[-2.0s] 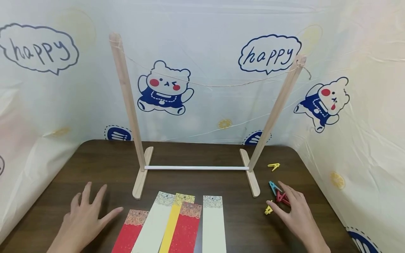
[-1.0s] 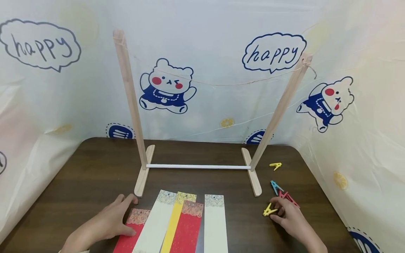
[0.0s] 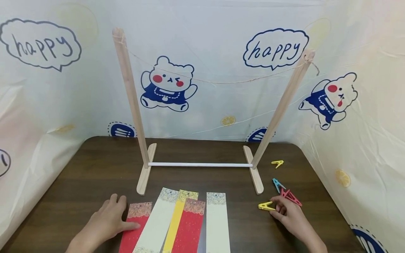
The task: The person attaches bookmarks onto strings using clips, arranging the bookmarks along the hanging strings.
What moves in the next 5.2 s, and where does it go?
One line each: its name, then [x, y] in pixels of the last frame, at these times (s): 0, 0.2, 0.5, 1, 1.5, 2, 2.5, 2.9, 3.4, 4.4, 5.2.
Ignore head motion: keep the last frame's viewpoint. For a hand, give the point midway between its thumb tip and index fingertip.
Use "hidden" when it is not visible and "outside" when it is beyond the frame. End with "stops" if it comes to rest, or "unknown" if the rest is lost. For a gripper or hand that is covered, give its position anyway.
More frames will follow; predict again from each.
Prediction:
red bookmark with patterned ends: [133, 233] [132, 230] [134, 230] [133, 228] [120, 215] [110, 204] [107, 196] [111, 188] [123, 183] [132, 173] [135, 157]
large yellow clip: [266, 206] [266, 206] [266, 206] [266, 207] [266, 205] [267, 200] [269, 198] [270, 191] [268, 181] [265, 164] [255, 145]
left hand: [127, 216] [129, 211] [123, 212] [119, 216] [101, 192] [94, 181] [96, 173] [98, 168] [107, 161] [114, 152] [120, 132]
right hand: [264, 208] [264, 208] [264, 207] [264, 207] [264, 207] [266, 202] [266, 197] [266, 191] [264, 181] [263, 163] [252, 145]

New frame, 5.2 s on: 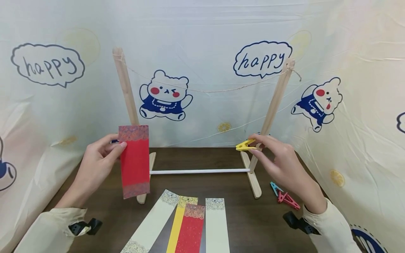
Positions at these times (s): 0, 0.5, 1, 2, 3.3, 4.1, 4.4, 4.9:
red bookmark with patterned ends: [135, 162] [138, 150] [143, 139] [149, 121] [146, 117] [156, 129] [160, 126] [160, 126]
large yellow clip: [245, 145] [232, 134] [216, 118] [169, 74] [161, 79] [158, 92] stops
left hand: [120, 139] [125, 129] [131, 120] [140, 99] [140, 95] [137, 108] [136, 122] [139, 137]
right hand: [243, 146] [230, 136] [212, 119] [164, 70] [153, 74] [170, 82] [192, 95] [213, 115]

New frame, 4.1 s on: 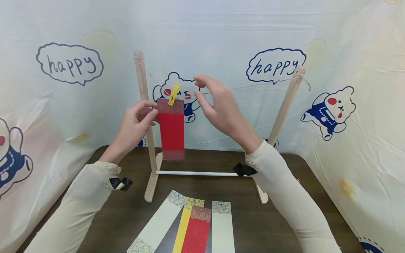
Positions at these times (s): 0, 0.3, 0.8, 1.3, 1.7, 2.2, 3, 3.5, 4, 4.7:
left hand: [153, 109] [151, 122] [153, 136] [153, 151] [152, 158] [153, 173] [159, 196] [162, 201] [165, 208] [156, 214]
right hand: [188, 85] [209, 98] [228, 119] [232, 135] [234, 145] [239, 162] [261, 184] [282, 193] [286, 204] [287, 205]

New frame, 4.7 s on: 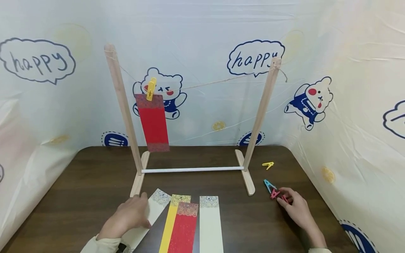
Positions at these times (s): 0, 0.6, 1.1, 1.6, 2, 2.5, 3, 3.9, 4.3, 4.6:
white bookmark with patterned ends: [144, 222] [140, 221] [141, 206] [151, 197] [155, 189] [152, 188] [145, 187] [141, 183] [140, 181] [139, 178]
large red clip: [283, 198] [284, 197] [283, 195] [285, 192] [291, 191] [287, 186] [288, 181] [288, 174] [286, 170] [284, 169]
left hand: [142, 214] [138, 206] [139, 199] [145, 194] [149, 186] [146, 184] [139, 183] [133, 179] [133, 176] [132, 174]
right hand: [273, 196] [272, 194] [277, 189] [280, 189] [285, 187] [282, 181] [284, 179] [284, 172] [282, 167] [279, 168]

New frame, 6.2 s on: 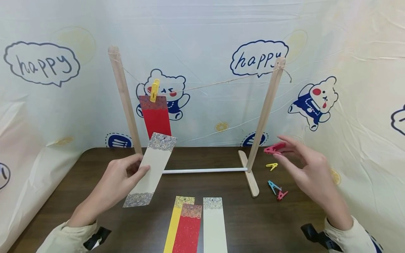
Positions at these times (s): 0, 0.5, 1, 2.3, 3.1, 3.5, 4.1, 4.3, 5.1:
white bookmark with patterned ends: [151, 170] [157, 163] [162, 157] [175, 144] [180, 138] [186, 134] [192, 129] stops
large red clip: [274, 148] [259, 139] [245, 126] [221, 118] [203, 94] [193, 85] [185, 83] [186, 85] [188, 89]
left hand: [144, 166] [150, 159] [155, 154] [165, 141] [170, 134] [176, 129] [181, 122] [180, 122] [180, 125]
right hand: [271, 150] [258, 139] [245, 127] [217, 118] [198, 91] [186, 79] [175, 77] [174, 80] [178, 83]

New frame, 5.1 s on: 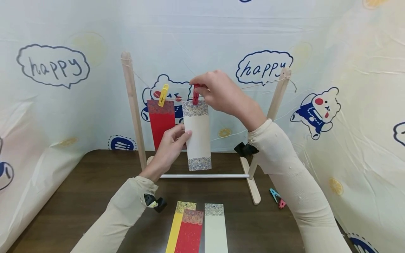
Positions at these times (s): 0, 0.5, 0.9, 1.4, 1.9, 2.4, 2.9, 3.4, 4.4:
left hand: [186, 130] [186, 129] [184, 128] [185, 132] [182, 153] [174, 163] [164, 167] [160, 174] [168, 192]
right hand: [186, 89] [185, 91] [184, 87] [187, 94] [203, 90] [223, 110] [235, 141] [247, 161] [265, 185]

